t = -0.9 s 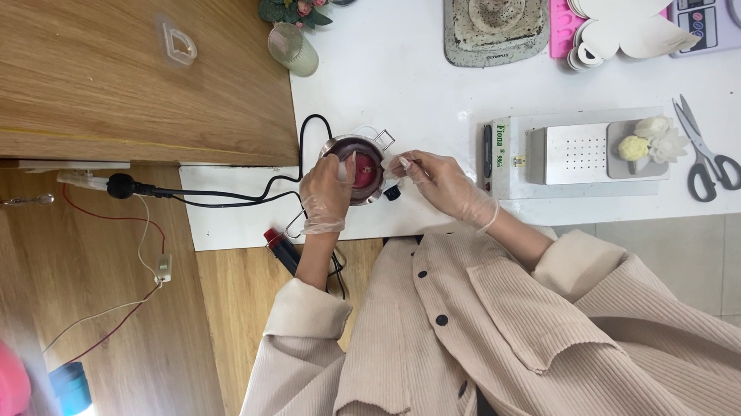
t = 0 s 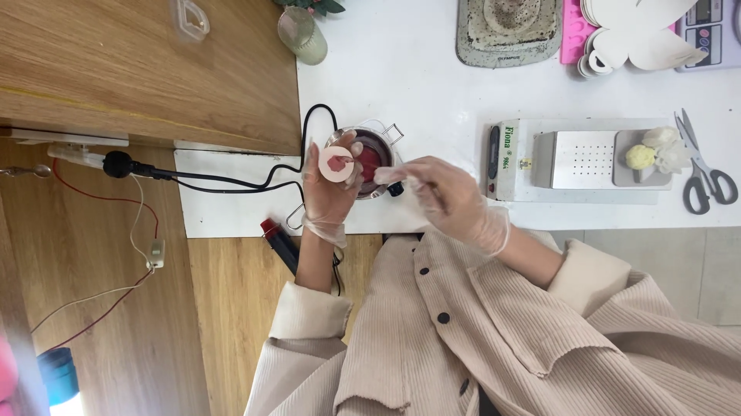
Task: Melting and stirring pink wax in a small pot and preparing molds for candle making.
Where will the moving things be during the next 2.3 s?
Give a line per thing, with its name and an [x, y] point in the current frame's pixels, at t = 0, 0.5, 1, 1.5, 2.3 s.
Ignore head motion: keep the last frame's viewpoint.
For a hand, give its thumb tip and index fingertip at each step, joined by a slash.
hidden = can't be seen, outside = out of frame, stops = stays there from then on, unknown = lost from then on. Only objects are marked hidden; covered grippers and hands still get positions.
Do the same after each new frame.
small pale pink cylindrical silicone mold: [336, 164] [344, 170] [345, 171] [340, 168] [270, 241]
thin metal stirring spoon: [368, 170] [360, 184] [362, 182] [354, 179] [369, 163]
left hand: [307, 143]/[351, 137] [318, 148]/[347, 133] [320, 153]/[350, 133] [315, 152]/[346, 125] [247, 243]/[257, 211]
right hand: [416, 174]/[405, 165] [376, 210]/[366, 196] [378, 205]/[372, 189] [376, 202]/[371, 190] [391, 159]/[383, 152]

